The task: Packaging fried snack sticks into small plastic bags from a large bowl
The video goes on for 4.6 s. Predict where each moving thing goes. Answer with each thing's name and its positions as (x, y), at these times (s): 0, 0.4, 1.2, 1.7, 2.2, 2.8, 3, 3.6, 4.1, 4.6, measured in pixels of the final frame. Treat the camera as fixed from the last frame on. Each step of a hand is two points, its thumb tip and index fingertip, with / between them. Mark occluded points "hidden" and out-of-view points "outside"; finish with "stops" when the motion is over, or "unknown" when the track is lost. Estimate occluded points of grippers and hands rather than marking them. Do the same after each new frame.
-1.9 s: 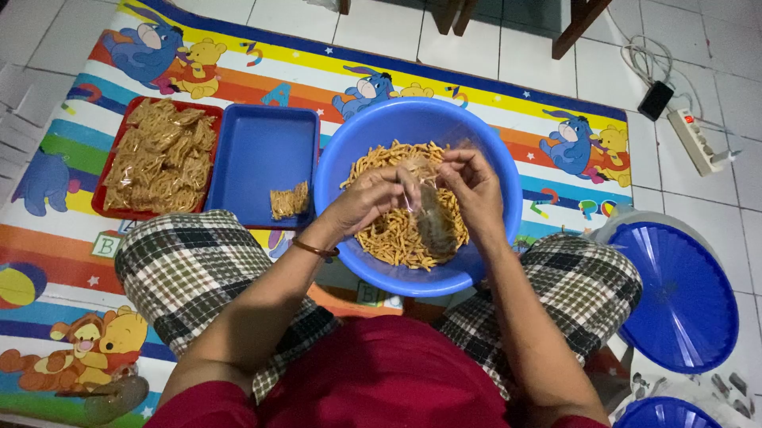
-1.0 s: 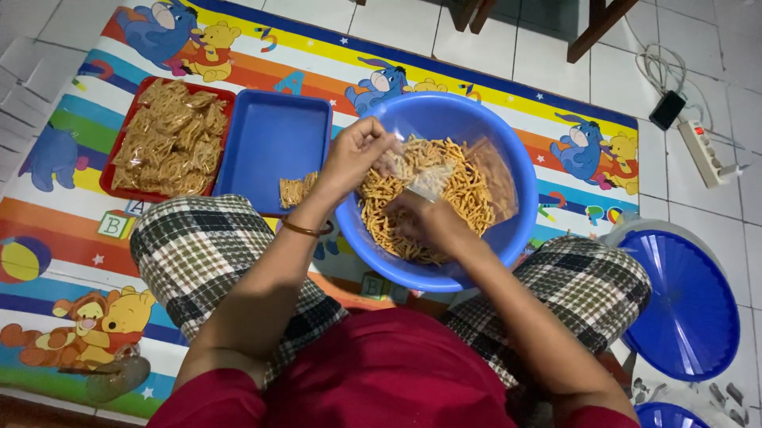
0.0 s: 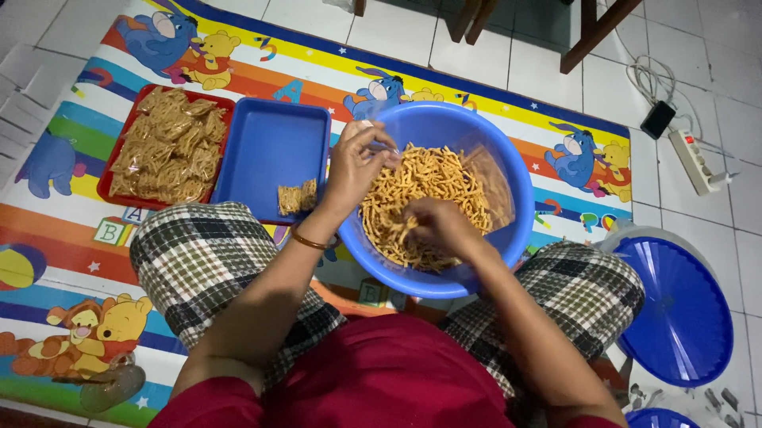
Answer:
small clear plastic bag: (388, 145) (412, 196) (417, 227) (415, 227) (416, 226) (423, 220) (423, 218) (423, 219) (414, 216) (413, 217)
handful of fried snack sticks: (407, 224) (463, 186) (451, 190) (447, 194) (439, 188) hidden hidden hidden hidden hidden
left hand: (385, 151)/(388, 147) (411, 186)/(405, 170) (415, 213)/(423, 199) (423, 216)/(424, 209) (423, 212)/(421, 206) (432, 212)/(431, 206) (424, 200)/(421, 198) (423, 206)/(422, 203) (428, 199)/(423, 198) (424, 191)/(420, 191)
right hand: (403, 237)/(402, 223) (457, 195)/(462, 178) (454, 200)/(454, 177) (446, 208)/(446, 180) (437, 202)/(441, 182) (440, 206)/(436, 201) (438, 205)/(439, 196) (442, 198)/(447, 194) (434, 197)/(435, 184) (434, 195)/(434, 194)

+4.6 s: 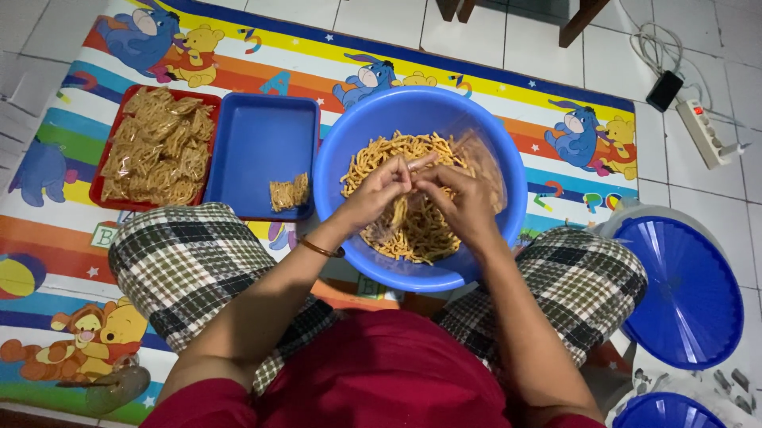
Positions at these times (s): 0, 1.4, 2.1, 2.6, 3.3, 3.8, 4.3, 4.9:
small clear plastic bag: (399, 212) (417, 181) (408, 172) (406, 169) (402, 171) (414, 167) stops
handful of fried snack sticks: hidden hidden hidden hidden (461, 195) (458, 154) (443, 157) hidden
left hand: (409, 184)/(404, 185) (396, 175)/(409, 167) (376, 163)/(390, 156) (381, 174)/(390, 155) (380, 185)/(381, 157) (382, 183)/(381, 153) (392, 187)/(391, 159) (393, 188)/(393, 159)
right hand: (419, 188)/(419, 187) (442, 170)/(433, 161) (428, 264)/(432, 235) (420, 264)/(427, 244) (462, 211)/(461, 199) (458, 167)/(466, 164) (449, 168)/(455, 160) (440, 175)/(445, 163)

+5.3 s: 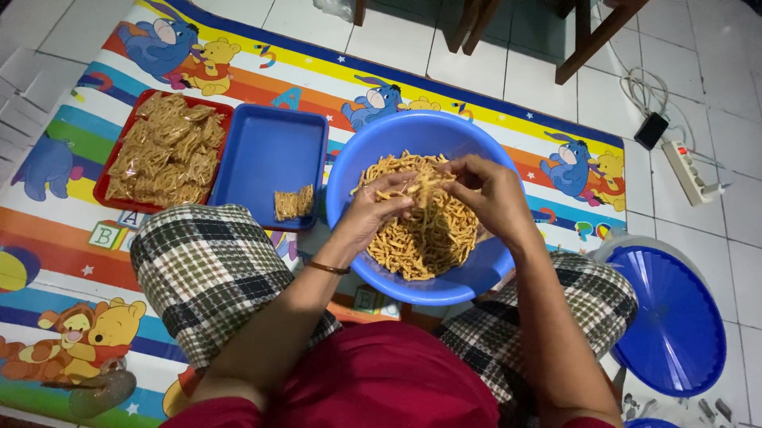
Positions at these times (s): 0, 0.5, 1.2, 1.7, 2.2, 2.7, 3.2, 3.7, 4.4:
small clear plastic bag: (423, 185) (434, 186) (440, 188) (430, 184) (421, 179) (421, 184) (425, 183) (425, 182) (427, 189)
handful of fried snack sticks: hidden hidden hidden hidden hidden hidden (476, 188) (489, 175) (469, 166)
left hand: (411, 202)/(410, 175) (412, 200)/(412, 173) (418, 210)/(417, 173) (411, 203)/(411, 173) (403, 198)/(403, 161) (407, 202)/(401, 178) (402, 197)/(396, 181) (394, 188)/(394, 179) (412, 204)/(411, 182)
right hand: (442, 191)/(443, 174) (470, 165)/(466, 162) (470, 170)/(482, 171) (462, 176)/(461, 176) (432, 245)/(445, 211) (449, 231)/(455, 205) (461, 212)/(470, 198) (478, 193)/(480, 179) (454, 185)/(464, 177)

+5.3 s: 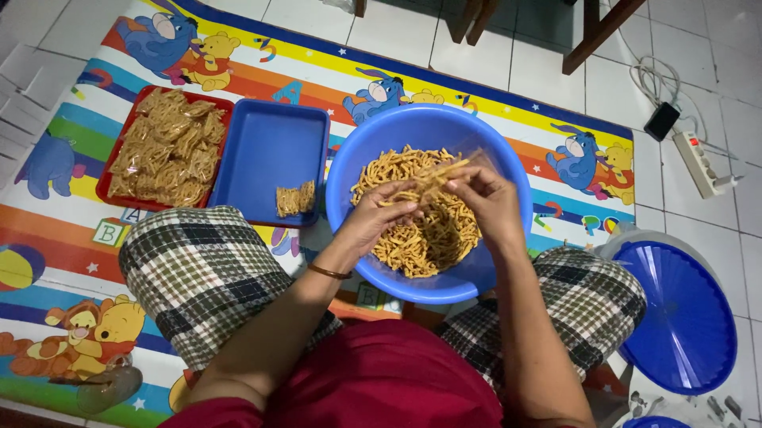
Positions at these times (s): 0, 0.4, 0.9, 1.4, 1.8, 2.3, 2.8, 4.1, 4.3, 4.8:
small clear plastic bag: (426, 185) (431, 194) (426, 196) (433, 183) (424, 184) (430, 178) (425, 190) (429, 181) (418, 175) (414, 174)
left hand: (414, 206)/(415, 183) (416, 205)/(422, 190) (410, 200)/(417, 188) (411, 207)/(418, 183) (406, 204)/(410, 185) (414, 204)/(413, 182) (423, 212)/(421, 185) (410, 200)/(411, 178) (393, 190)/(389, 173) (402, 195)/(398, 166)
right hand: (449, 185)/(455, 174) (465, 193)/(448, 181) (444, 187)/(451, 178) (465, 176)/(475, 154) (440, 177)/(447, 164) (464, 158)/(466, 153) (449, 185)/(452, 178) (476, 172)/(469, 164) (457, 201)/(455, 195) (441, 224)/(443, 208)

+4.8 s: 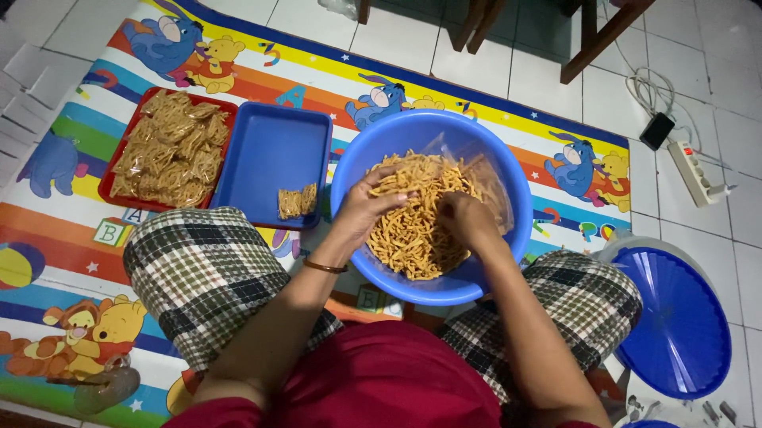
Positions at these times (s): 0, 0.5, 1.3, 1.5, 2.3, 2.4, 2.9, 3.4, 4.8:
small clear plastic bag: (417, 175) (432, 182) (420, 177) (419, 176) (416, 170) (413, 170) (415, 174) (429, 182) (404, 173)
right hand: (442, 225)/(444, 210) (482, 173)/(487, 163) (681, 160)/(761, 152) (683, 192)/(746, 182) (444, 235)/(431, 232) (417, 249)/(413, 239) (444, 242)/(441, 229) (479, 182)/(472, 170) (462, 177)/(463, 164)

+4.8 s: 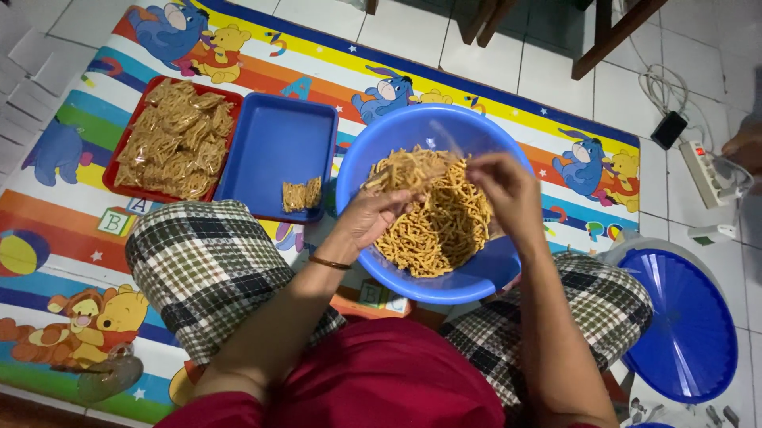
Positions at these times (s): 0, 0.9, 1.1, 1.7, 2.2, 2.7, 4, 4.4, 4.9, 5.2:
small clear plastic bag: (411, 171) (429, 181) (427, 188) (415, 173) (423, 179) (425, 189) (428, 174) (422, 175) stops
left hand: (404, 196)/(407, 170) (418, 205)/(411, 177) (419, 208)/(414, 179) (411, 197)/(410, 170) (416, 202)/(412, 175) (419, 210)/(416, 181) (392, 166)/(406, 158) (386, 168)/(398, 159) (392, 170)/(407, 163) (396, 176)/(402, 164)
right hand: (470, 177)/(472, 163) (488, 166)/(498, 159) (457, 174)/(466, 168) (445, 221)/(444, 209) (487, 169)/(488, 160) (455, 174)/(463, 163) (490, 183)/(505, 162) (435, 254)/(432, 229) (431, 264)/(426, 243) (452, 245)/(448, 236)

